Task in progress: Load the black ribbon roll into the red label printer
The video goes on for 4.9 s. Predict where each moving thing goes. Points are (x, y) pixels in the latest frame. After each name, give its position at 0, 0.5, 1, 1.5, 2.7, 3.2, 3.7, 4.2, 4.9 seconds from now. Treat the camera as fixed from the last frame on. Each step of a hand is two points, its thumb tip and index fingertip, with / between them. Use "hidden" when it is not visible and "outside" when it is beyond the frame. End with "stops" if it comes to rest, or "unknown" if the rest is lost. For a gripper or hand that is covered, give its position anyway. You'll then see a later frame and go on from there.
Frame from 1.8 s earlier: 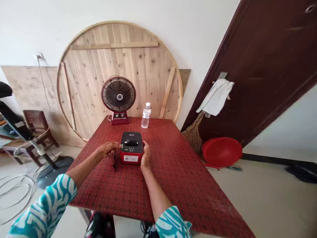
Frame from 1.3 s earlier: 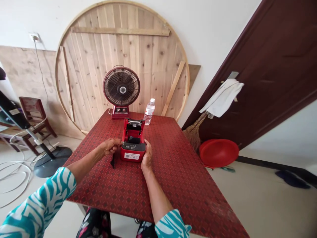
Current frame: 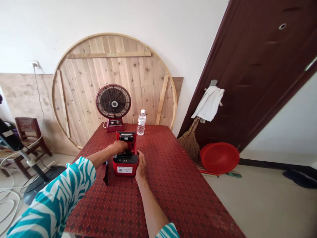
black ribbon roll: (123, 146) (118, 138) (108, 147) stops
black ribbon roll: (106, 165) (106, 165) (106, 165) (101, 159) (128, 154) (126, 157) hidden hidden hidden
left hand: (125, 154)/(125, 152) (115, 140)/(116, 134) (109, 150)/(106, 146) (101, 161)/(102, 153) (124, 153)/(130, 153) (124, 156)/(126, 156) (122, 166)/(120, 150) (119, 165)/(118, 152) (116, 154)/(114, 157)
right hand: (141, 154)/(137, 150) (140, 154)/(137, 151) (140, 154)/(137, 151) (140, 153)/(137, 151) (139, 154)/(137, 150) (141, 135)/(137, 132) (140, 152)/(134, 149) (142, 152)/(136, 149) (142, 153)/(138, 149)

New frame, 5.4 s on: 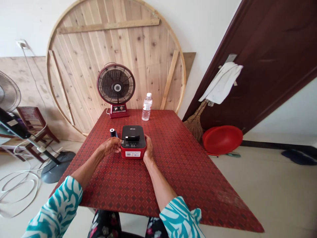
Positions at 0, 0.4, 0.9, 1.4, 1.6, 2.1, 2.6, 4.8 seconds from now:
black ribbon roll: (113, 133) (113, 133) (113, 133) (113, 133) (113, 133) (113, 133) (114, 129) (135, 137)
black ribbon roll: hidden (132, 139) (133, 137) (136, 134) (124, 123) (103, 143) stops
left hand: (123, 142)/(120, 142) (122, 141)/(119, 142) (131, 138)/(135, 138) (131, 135)/(137, 132) (121, 128)/(123, 119) (107, 138)/(106, 133) (114, 131)/(114, 128) (134, 139)/(130, 126)

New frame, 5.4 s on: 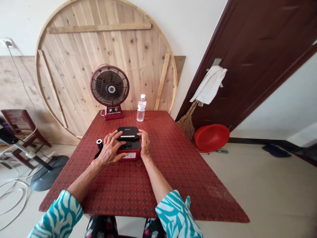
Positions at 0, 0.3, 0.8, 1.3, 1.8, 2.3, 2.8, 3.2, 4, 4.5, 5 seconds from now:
black ribbon roll: hidden hidden hidden hidden hidden (128, 135) (128, 136) (129, 134) (130, 135) (129, 133) (109, 135)
left hand: (126, 154)/(126, 142) (125, 152)/(121, 139) (113, 142)/(113, 137) (118, 143)/(116, 144) (117, 143)/(116, 145) (118, 144)/(116, 144) (122, 135)/(125, 134) (127, 134)/(128, 135) (128, 137)/(129, 135) (127, 136)/(128, 131) (109, 137)/(109, 133)

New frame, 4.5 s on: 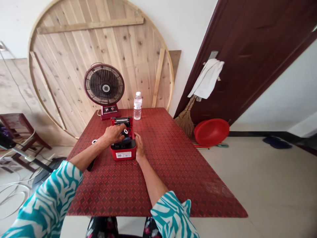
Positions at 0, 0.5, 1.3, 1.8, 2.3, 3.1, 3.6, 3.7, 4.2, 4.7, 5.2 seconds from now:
black ribbon roll: (124, 133) (105, 135) stops
black ribbon roll: (94, 142) (94, 142) (93, 147) (117, 132) (121, 139) stops
left hand: (122, 135)/(124, 130) (105, 137)/(105, 133) (97, 148)/(98, 142) (116, 136)/(120, 129) (120, 138)/(127, 138) (114, 145)/(118, 143) (110, 145)/(113, 137) (109, 144)/(113, 138) (103, 140)/(105, 135) (110, 144)/(112, 139) (111, 144)/(111, 139)
right hand: (137, 137)/(134, 133) (137, 137)/(134, 134) (136, 138)/(134, 135) (135, 138)/(133, 134) (135, 138)/(133, 134) (136, 121)/(134, 119) (136, 136)/(129, 135) (136, 137)/(130, 135) (139, 138)/(137, 134) (137, 139)/(133, 135) (137, 139)/(134, 135)

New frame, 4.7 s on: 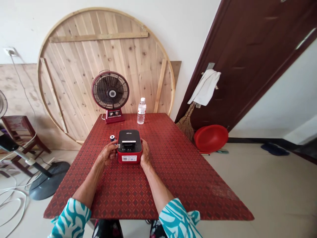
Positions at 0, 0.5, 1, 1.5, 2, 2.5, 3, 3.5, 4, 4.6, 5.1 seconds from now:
black ribbon roll: (112, 139) (112, 139) (112, 139) (112, 139) (112, 139) (112, 139) (112, 139) (112, 139) (113, 139) (126, 133) (130, 138)
black ribbon roll: (130, 142) (130, 142) (130, 142) (130, 142) (130, 142) (128, 141) (132, 137) (107, 142) (110, 145) stops
left hand: (119, 146)/(119, 142) (119, 147)/(118, 142) (119, 146)/(114, 147) (118, 146)/(114, 147) (118, 144)/(115, 143) (129, 141)/(131, 143) (129, 140)/(134, 136) (106, 144)/(103, 139) (111, 140)/(112, 136) (126, 136)/(126, 128) (129, 142)/(133, 138)

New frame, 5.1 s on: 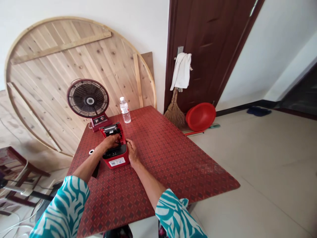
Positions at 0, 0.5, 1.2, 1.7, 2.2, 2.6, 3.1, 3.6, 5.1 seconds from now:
black ribbon roll: (117, 142) (116, 147) (116, 147) (116, 147) (116, 147) (116, 147) (116, 147) (116, 147) (93, 140)
left hand: (117, 145)/(121, 141) (110, 152)/(113, 148) (114, 156)/(113, 151) (114, 156)/(108, 149) (100, 150)/(100, 147) (104, 151)/(103, 150) (106, 153)/(102, 156) (106, 153)/(102, 157) (93, 142)/(91, 137)
right hand: (128, 143)/(125, 140) (128, 143)/(125, 140) (127, 130)/(121, 130) (128, 140)/(121, 141) (131, 141)/(128, 138) (131, 141)/(127, 139) stops

